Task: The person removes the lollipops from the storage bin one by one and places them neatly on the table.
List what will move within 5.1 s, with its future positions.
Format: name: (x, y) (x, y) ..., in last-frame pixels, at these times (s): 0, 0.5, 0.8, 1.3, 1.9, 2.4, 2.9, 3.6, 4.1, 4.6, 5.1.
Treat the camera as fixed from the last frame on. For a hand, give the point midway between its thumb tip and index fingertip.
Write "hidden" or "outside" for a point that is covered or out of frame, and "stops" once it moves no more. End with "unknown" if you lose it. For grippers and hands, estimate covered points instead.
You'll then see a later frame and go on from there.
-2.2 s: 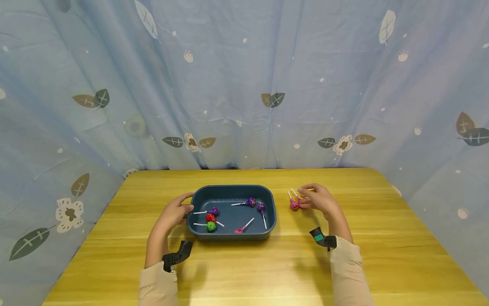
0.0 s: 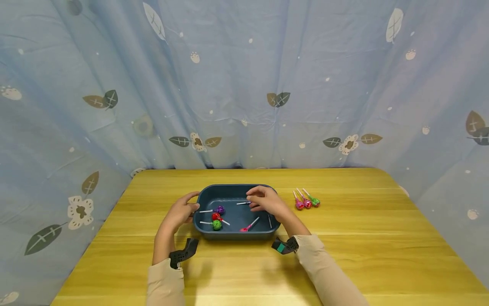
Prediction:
purple lollipop: (219, 210) (219, 210) (219, 210) (219, 210) (219, 210) (218, 210) (219, 211) (228, 211) (233, 207) (240, 206) (247, 200)
right hand: (245, 196) (233, 197) (226, 200) (220, 203) (216, 205) (216, 209) (218, 213) (227, 211) (233, 208) (240, 205) (246, 201)

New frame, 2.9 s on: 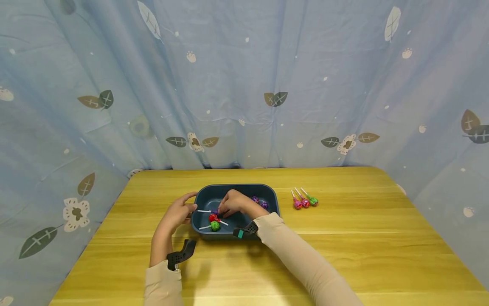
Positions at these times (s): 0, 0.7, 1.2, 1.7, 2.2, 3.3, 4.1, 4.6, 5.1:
purple lollipop: (217, 212) (226, 211) (231, 207) (238, 206) (245, 201) (262, 187) (276, 183) (286, 182) (300, 181)
right hand: (216, 213) (225, 212) (231, 208) (238, 206) (244, 201) (263, 187) (275, 182) (286, 180) (301, 179)

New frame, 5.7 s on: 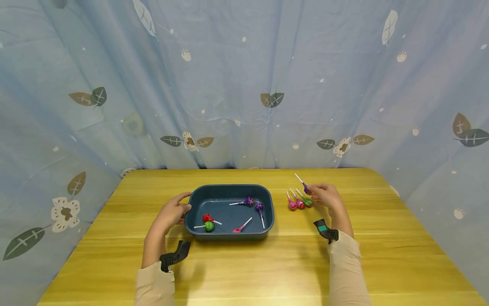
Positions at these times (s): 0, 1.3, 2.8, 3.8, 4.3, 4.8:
purple lollipop: (307, 190) (315, 200) stops
right hand: (307, 187) (316, 199) (315, 197) (297, 189) (267, 188) (240, 195)

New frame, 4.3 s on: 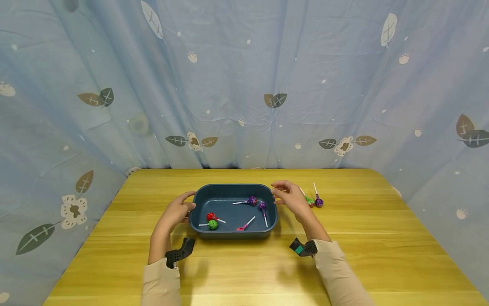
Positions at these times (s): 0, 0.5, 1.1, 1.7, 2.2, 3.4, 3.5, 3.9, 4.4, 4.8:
red lollipop: (212, 217) (212, 217) (212, 217) (212, 217) (212, 217) (212, 217) (212, 217) (217, 213) (227, 205) (238, 201)
right hand: (270, 188) (244, 194) (221, 204) (212, 208) (208, 209) (206, 215) (207, 215) (211, 209) (222, 202) (234, 197)

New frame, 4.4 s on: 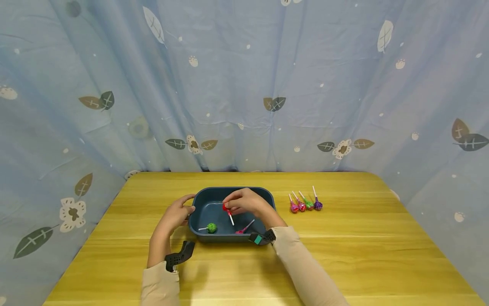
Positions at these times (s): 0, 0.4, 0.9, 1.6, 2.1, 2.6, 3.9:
red lollipop: (227, 207) (238, 203) (254, 197) (271, 199) (291, 199) (302, 197) (321, 196)
right hand: (222, 205) (234, 200) (251, 193) (270, 195) (290, 195) (303, 192) (321, 194)

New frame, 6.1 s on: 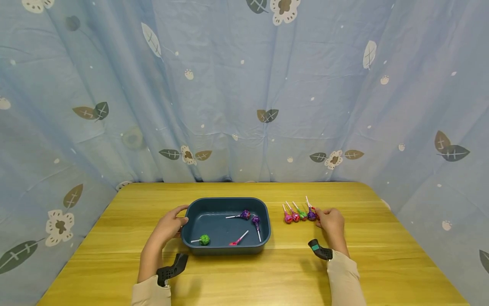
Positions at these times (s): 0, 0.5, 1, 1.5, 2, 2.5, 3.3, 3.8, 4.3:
right hand: (317, 214) (317, 214) (317, 215) (319, 213) (319, 211) (313, 209) (292, 206) (264, 202) (232, 206)

